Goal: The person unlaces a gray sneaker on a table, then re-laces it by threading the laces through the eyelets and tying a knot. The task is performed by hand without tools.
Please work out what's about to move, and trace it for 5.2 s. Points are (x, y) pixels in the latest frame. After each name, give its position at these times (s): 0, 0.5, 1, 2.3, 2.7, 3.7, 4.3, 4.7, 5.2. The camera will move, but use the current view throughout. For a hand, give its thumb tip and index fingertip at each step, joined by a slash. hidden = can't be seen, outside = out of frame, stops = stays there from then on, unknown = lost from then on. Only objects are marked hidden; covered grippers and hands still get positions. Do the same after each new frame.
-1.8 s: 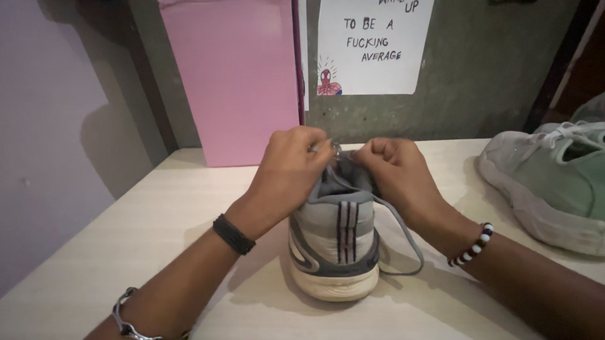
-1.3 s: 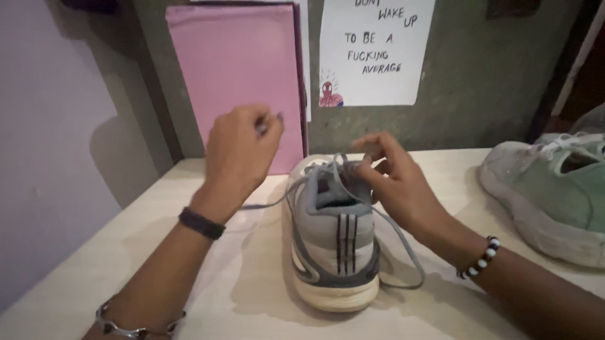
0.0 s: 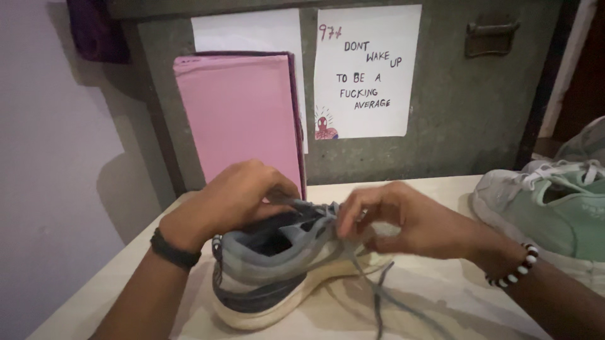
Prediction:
gray sneaker: (293, 260) (320, 205) (323, 212) stops
gray shoelace: (369, 279) (368, 285) (362, 289) (368, 296) (366, 303) (369, 307) (370, 306) (367, 301) (366, 301)
left hand: (289, 212)/(296, 200) (308, 188)/(317, 183) (318, 199)/(307, 192) (316, 185)/(305, 178) (317, 182)/(304, 183) (317, 191)/(303, 185) stops
right hand: (357, 252)/(339, 232) (354, 234)/(340, 176) (353, 212)/(350, 196) (335, 210)/(344, 220) (330, 239)/(334, 236) (338, 213)/(341, 234) (338, 243)/(342, 253) (331, 237)/(338, 244) (330, 206)/(338, 213)

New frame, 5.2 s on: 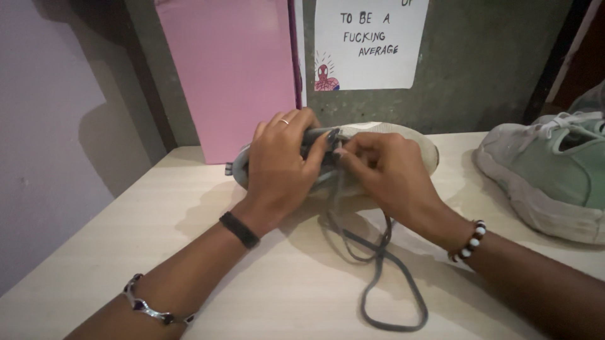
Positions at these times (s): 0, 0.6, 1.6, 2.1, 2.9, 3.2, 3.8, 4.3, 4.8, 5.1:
left hand: (328, 137)/(315, 133) (327, 137)/(332, 130) (340, 147)/(336, 137) (337, 143)/(337, 138) (337, 147)/(332, 141) (336, 144)/(331, 140) (334, 144)/(332, 140) (327, 142)/(333, 132) (326, 136)/(329, 133) (327, 137)/(331, 131)
right hand: (341, 153)/(349, 162) (351, 158)/(357, 162) (356, 160)/(363, 161) (346, 167)/(352, 161) (352, 164)/(359, 158) (347, 156)/(354, 152) (353, 166)/(355, 160) (353, 154)/(354, 145) (348, 161)/(350, 155) (349, 159)/(352, 160)

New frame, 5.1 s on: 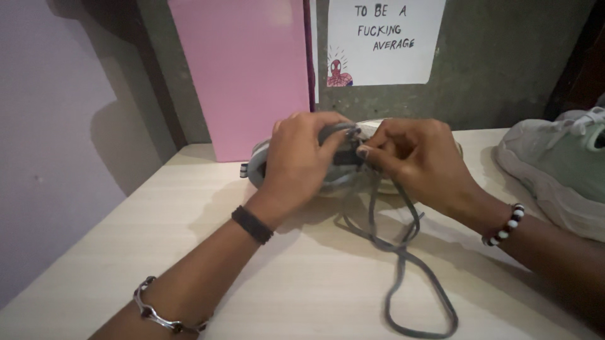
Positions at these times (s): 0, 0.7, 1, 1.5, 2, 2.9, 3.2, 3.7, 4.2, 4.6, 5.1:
left hand: (345, 131)/(347, 125) (352, 133)/(347, 128) (350, 135)/(348, 131) (354, 130)/(349, 131) (339, 146)/(346, 137) (348, 155)/(347, 147) (338, 160)/(346, 147) (346, 143)/(344, 137) (347, 144)/(345, 134) (328, 152)/(339, 142) (330, 160)/(339, 151)
right hand: (367, 154)/(369, 155) (367, 151)/(369, 160) (370, 145)/(373, 164) (373, 139)/(370, 158) (380, 138)/(365, 128) (371, 154)/(365, 144) (369, 155)/(366, 148) (370, 159)/(356, 144) (367, 155)/(356, 144) (371, 150)/(357, 140) (367, 153)/(360, 142)

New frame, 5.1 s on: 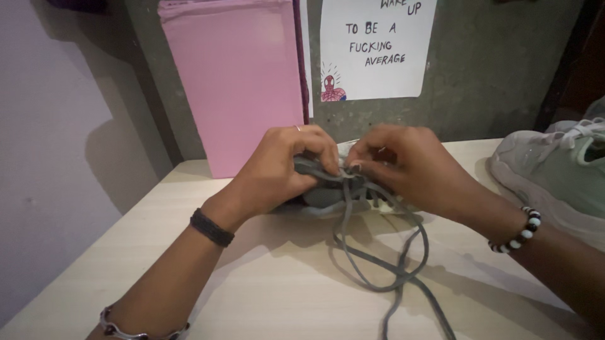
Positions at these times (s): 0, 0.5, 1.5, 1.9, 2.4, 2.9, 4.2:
gray shoelace: (397, 268) (398, 270) (392, 262) (391, 262) (390, 267) (391, 273) (387, 259)
left hand: (322, 179)/(331, 170) (323, 176)/(330, 167) (325, 161)/(331, 151) (332, 149)/(322, 145) (332, 152)/(323, 147) (325, 148)/(320, 144) (322, 162)/(331, 162)
right hand: (359, 171)/(352, 160) (358, 170)/(353, 163) (359, 160)/(350, 156) (353, 159)/(350, 156) (350, 163)/(342, 153) (360, 163)/(349, 149) (368, 184)/(381, 186)

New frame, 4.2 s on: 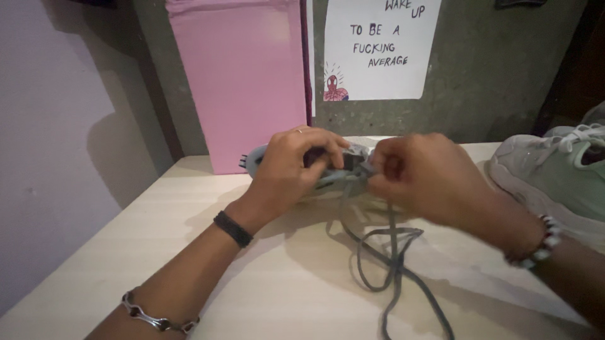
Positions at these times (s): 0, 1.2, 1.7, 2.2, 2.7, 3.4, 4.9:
gray shoelace: (389, 255) (395, 258) (393, 256) (392, 230) (400, 236) (408, 201) (410, 219)
left hand: (328, 158)/(336, 159) (341, 138)/(355, 137) (340, 142)/(352, 149) (339, 169)/(331, 167) (339, 179)/(331, 181) (337, 188)/(321, 190) (335, 192)/(318, 189)
right hand: (372, 181)/(384, 184) (355, 198)/(371, 170) (361, 179)/(354, 163) (399, 112)/(391, 118) (373, 152)/(394, 167) (433, 86)/(437, 107) (371, 169)/(372, 174)

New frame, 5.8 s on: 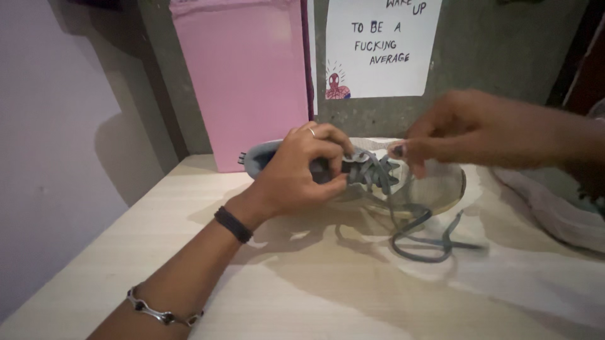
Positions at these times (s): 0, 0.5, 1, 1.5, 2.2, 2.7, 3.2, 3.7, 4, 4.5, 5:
gray sneaker: (355, 176) (358, 174) (348, 169) (336, 165) (338, 166) (337, 170) (348, 173) (340, 164) stops
gray shoelace: (416, 222) (423, 233) (425, 244) (413, 241) (406, 242) (400, 242) (407, 236) (358, 178) (397, 229) (371, 213) (368, 170)
left hand: (342, 180)/(326, 179) (346, 163)/(345, 159) (323, 148)/(346, 141) (334, 148)/(350, 145) (342, 151)/(347, 154) (342, 154)/(347, 137) (354, 159)/(362, 149) (341, 147)/(347, 137) stops
right hand: (413, 149)/(421, 160) (396, 152)/(389, 135) (367, 160)/(381, 161) (359, 148)/(364, 149) (366, 150)/(358, 147) (364, 155)/(360, 172) (372, 153)/(384, 179) (351, 206)/(347, 206) (371, 166)/(375, 172) (354, 220)/(362, 228) (363, 192)/(378, 208)

